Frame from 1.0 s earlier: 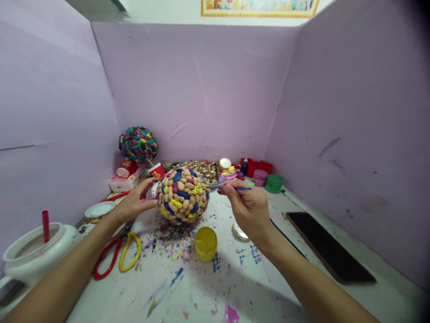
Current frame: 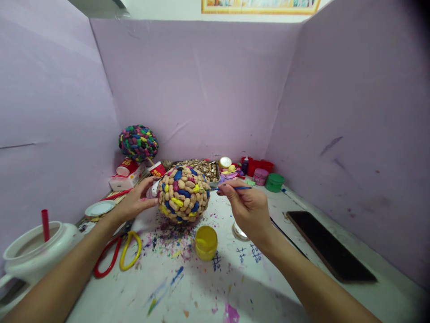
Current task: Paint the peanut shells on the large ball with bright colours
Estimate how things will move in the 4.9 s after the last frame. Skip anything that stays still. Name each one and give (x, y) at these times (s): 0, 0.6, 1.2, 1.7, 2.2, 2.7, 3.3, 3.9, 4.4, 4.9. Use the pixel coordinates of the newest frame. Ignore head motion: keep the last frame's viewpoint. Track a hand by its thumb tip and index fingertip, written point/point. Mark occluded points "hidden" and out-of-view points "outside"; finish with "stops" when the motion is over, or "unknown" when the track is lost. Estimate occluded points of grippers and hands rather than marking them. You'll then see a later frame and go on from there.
large partly painted peanut-shell ball: (184, 195) (183, 195) (184, 195) (184, 194) (182, 194) (182, 194) (182, 193) (176, 201) stops
blue paintbrush: (227, 188) (227, 189) (230, 186) (243, 184) (231, 178) (220, 187) (217, 186) (204, 199) stops
crumpled white tissue: (155, 188) (155, 188) (155, 188) (155, 188) (153, 188) (153, 189) (152, 191) (148, 193) (145, 195) (134, 182)
left hand: (159, 199)/(160, 178) (159, 199)/(159, 178) (159, 199)/(160, 179) (160, 199)/(161, 178) (158, 200)/(160, 179) (158, 200)/(159, 179) (156, 201)/(158, 181) (150, 202)/(154, 189) (147, 196)/(145, 189) (135, 185)/(125, 172)
right hand: (224, 186)/(217, 193) (224, 187)/(217, 194) (228, 184)/(221, 186) (237, 185)/(228, 178) (229, 185)/(223, 180) (219, 202)/(214, 186) (213, 206)/(211, 189) (204, 215)/(197, 204) stops

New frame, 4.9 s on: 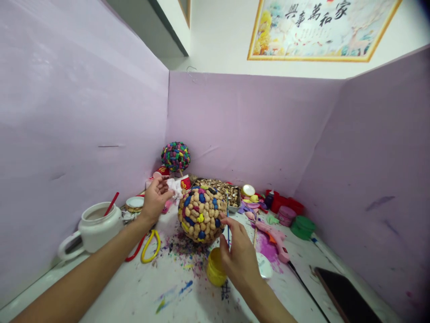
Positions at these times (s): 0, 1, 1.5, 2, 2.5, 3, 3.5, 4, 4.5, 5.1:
blue paintbrush: (228, 221) (286, 208) (228, 250) (258, 229) (259, 229) (266, 223) (273, 217) (276, 206) (267, 191) (247, 197)
crumpled white tissue: (174, 188) (180, 194) (183, 194) (182, 195) (182, 195) (181, 195) (182, 196) (182, 199) (178, 202) (178, 203)
left hand: (175, 190)/(170, 178) (189, 201)/(187, 190) (191, 202)/(186, 194) (191, 202)/(188, 193) (191, 203)/(187, 194) (188, 203)/(185, 192) (189, 206)/(186, 192) (190, 208)/(188, 194) (185, 212)/(183, 196) (185, 211)/(182, 197)
right hand: (226, 236)/(220, 222) (279, 206)/(269, 205) (229, 245)/(227, 256) (258, 218)/(256, 233) (259, 218)/(257, 233) (265, 214)/(261, 225) (272, 211)/(262, 218) (283, 202)/(270, 205) (266, 185)/(256, 190) (254, 192)/(245, 197)

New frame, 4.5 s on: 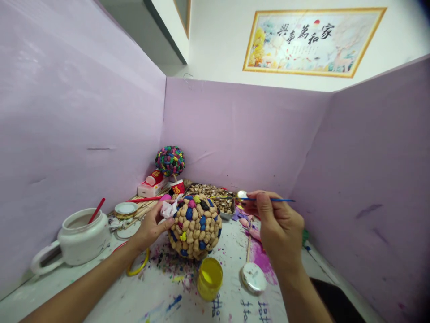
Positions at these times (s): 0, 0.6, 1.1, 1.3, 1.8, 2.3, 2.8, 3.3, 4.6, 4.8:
blue paintbrush: (259, 199) (239, 206) (238, 210) (239, 209) (257, 202) (242, 204) (239, 204) stops
right hand: (258, 193)/(249, 198) (246, 200)/(237, 205) (243, 203)/(234, 209) (247, 202)/(238, 207) (258, 194)/(248, 201) (244, 197)/(235, 205) (242, 199)/(232, 203) stops

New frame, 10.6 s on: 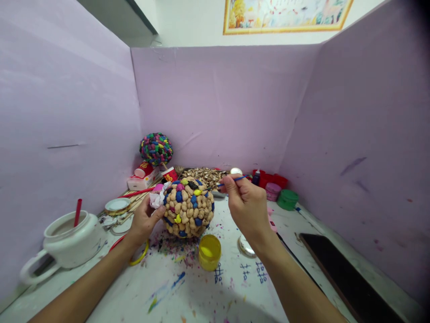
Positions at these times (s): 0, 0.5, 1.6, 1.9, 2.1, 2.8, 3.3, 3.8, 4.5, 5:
large partly painted peanut-shell ball: (189, 207) (188, 207) (184, 207) (186, 204) (184, 207) (182, 203) (182, 203) (180, 213) (183, 213) (184, 212)
blue paintbrush: (224, 184) (222, 185) (241, 176) (242, 179) (232, 183) (220, 184) (251, 169) (249, 178) (229, 189) (225, 189)
crumpled white tissue: (157, 199) (157, 199) (152, 199) (155, 196) (152, 199) (153, 198) (151, 197) (145, 206) stops
left hand: (167, 206)/(163, 197) (167, 206)/(162, 198) (158, 207)/(153, 197) (164, 203)/(159, 196) (161, 203)/(157, 197) (157, 200)/(155, 192) (157, 200)/(155, 192) (152, 212)/(152, 195) stops
right hand: (225, 177)/(218, 183) (223, 178)/(218, 185) (246, 172)/(236, 176) (245, 174)/(234, 178) (241, 179)/(231, 181) (227, 182)/(220, 184) (267, 165)/(257, 171) (253, 170)/(240, 180) (230, 184)/(219, 196) (228, 182)/(219, 195)

